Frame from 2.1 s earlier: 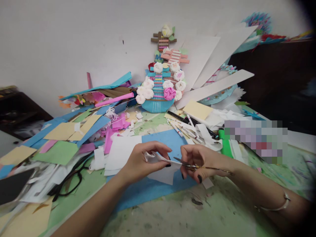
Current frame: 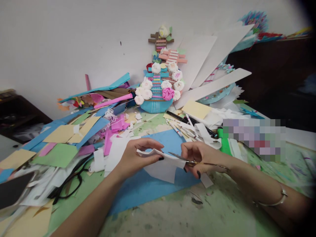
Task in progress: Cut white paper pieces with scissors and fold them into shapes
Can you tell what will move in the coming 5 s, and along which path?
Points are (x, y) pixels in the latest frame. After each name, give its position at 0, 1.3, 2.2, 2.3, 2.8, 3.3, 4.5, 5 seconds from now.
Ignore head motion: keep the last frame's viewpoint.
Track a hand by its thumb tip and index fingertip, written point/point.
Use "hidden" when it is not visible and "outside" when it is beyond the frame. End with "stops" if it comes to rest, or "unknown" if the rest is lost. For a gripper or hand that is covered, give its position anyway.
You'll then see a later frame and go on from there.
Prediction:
right hand: (196, 179)/(187, 160) (193, 178)/(188, 158) (193, 179)/(184, 156) (192, 179)/(184, 156) (193, 185)/(184, 157) (192, 182)/(184, 158) (192, 181)/(185, 156) (191, 185)/(182, 153)

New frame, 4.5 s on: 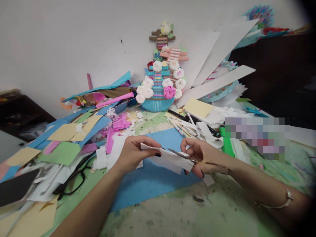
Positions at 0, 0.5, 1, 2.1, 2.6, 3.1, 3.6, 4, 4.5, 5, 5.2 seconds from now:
gold-handled scissors: (196, 161) (194, 163) (195, 163) (195, 168) (194, 167) (195, 166) (194, 164) (194, 165) (193, 165) (193, 166) (191, 167)
left hand: (161, 152)/(159, 147) (167, 156)/(166, 143) (165, 156)/(166, 143) (166, 160)/(169, 147) (165, 160)/(169, 148) (165, 157)/(164, 145) (164, 155)/(162, 144) (166, 157)/(164, 146) (165, 159)/(164, 146) (161, 154)/(161, 143) (163, 156)/(164, 145)
right hand: (194, 179)/(186, 154) (193, 183)/(183, 152) (199, 186)/(176, 139) (194, 195)/(172, 147) (193, 193)/(171, 146) (195, 189)/(173, 143) (192, 187)/(172, 143) (189, 188)/(172, 144) (193, 192)/(172, 143) (199, 188)/(172, 144) (197, 185)/(170, 145)

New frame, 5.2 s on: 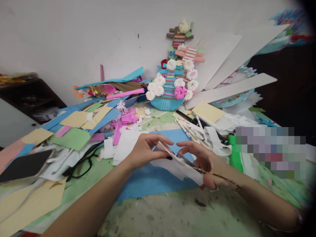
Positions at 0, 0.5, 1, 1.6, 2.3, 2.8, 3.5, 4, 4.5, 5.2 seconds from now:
gold-handled scissors: (200, 170) (200, 168) (202, 171) (205, 173) (204, 172) (203, 174) (200, 176) (199, 176) (199, 166) (208, 140)
white tissue paper sheet: (173, 165) (171, 165) (170, 167) (171, 170) (172, 168) (171, 172) (170, 177) (169, 176) (169, 168) (152, 152)
narrow white paper strip: hidden (194, 171) (192, 174) (192, 175) (195, 175) (195, 179) (203, 190) (204, 190) (198, 182) (209, 176)
left hand: (171, 156)/(173, 145) (173, 158)/(174, 145) (177, 166)/(179, 149) (180, 166)/(180, 150) (176, 162)/(176, 148) (180, 167)/(181, 155) (183, 173)/(184, 160) (184, 172)/(185, 161) (179, 161)/(178, 150) (156, 136)/(156, 130)
right hand: (207, 190)/(179, 146) (207, 183)/(180, 145) (198, 195)/(179, 149) (198, 198)/(180, 147) (204, 195)/(182, 144) (203, 197)/(180, 147) (201, 196)/(179, 147) (196, 198)/(180, 146) (186, 171)/(182, 142) (214, 144)/(208, 137)

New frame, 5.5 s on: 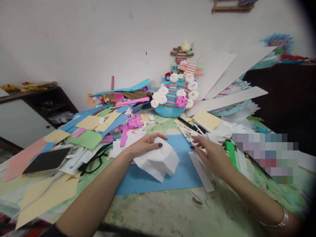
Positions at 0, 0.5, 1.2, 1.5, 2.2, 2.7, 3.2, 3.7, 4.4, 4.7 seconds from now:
gold-handled scissors: (208, 144) (215, 143) stops
white tissue paper sheet: (158, 160) (175, 157) (174, 157) (174, 152) (180, 152) (180, 151) (178, 150) (178, 153) (176, 171) (174, 163)
left hand: (165, 145)/(168, 140) (163, 141)/(160, 128) (169, 149)/(167, 147) (168, 143)/(165, 141) (164, 146)/(165, 143) (163, 147)/(164, 144) (169, 147)/(164, 143) (170, 146)/(168, 143) (183, 162)/(180, 162) (178, 150)/(178, 154)
right hand: (195, 148)/(192, 141) (184, 157)/(183, 145) (185, 157)/(184, 153) (187, 151)/(188, 152) (196, 147)/(195, 146) (197, 148)/(195, 147) (188, 153)/(190, 147) (188, 149)/(189, 143) (185, 152)/(180, 151) (183, 156)/(181, 157)

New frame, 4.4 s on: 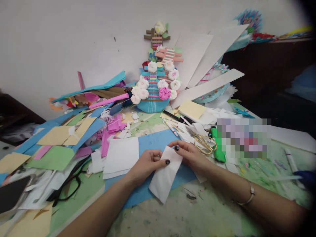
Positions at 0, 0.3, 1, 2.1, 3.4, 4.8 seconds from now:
white tissue paper sheet: (165, 174) (163, 166) (163, 165) (166, 175) (166, 172) (169, 155)
left hand: (172, 162)/(170, 162) (165, 151)/(166, 154) (162, 147)/(163, 156) (168, 155)/(167, 159) (163, 149)/(162, 156) (170, 156)/(165, 157)
right hand: (172, 152)/(169, 150) (170, 157)/(170, 157) (172, 152)/(177, 157) (170, 159)/(175, 164) (171, 153)/(176, 163) (171, 154)/(171, 154)

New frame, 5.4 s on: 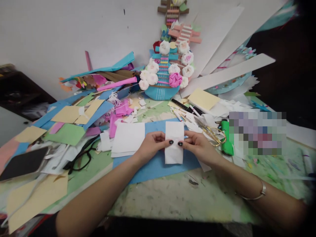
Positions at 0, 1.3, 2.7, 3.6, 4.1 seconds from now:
white tissue paper sheet: (174, 142) (175, 157) (173, 148) (168, 134) (170, 132)
left hand: (175, 142)/(171, 141) (179, 149)/(172, 154) (161, 142)/(160, 144) (144, 121)/(146, 124) (126, 124)/(128, 119)
right hand: (177, 144)/(172, 138) (182, 144)/(180, 134) (187, 141)/(187, 143) (184, 134)/(187, 136) (184, 135)/(186, 139)

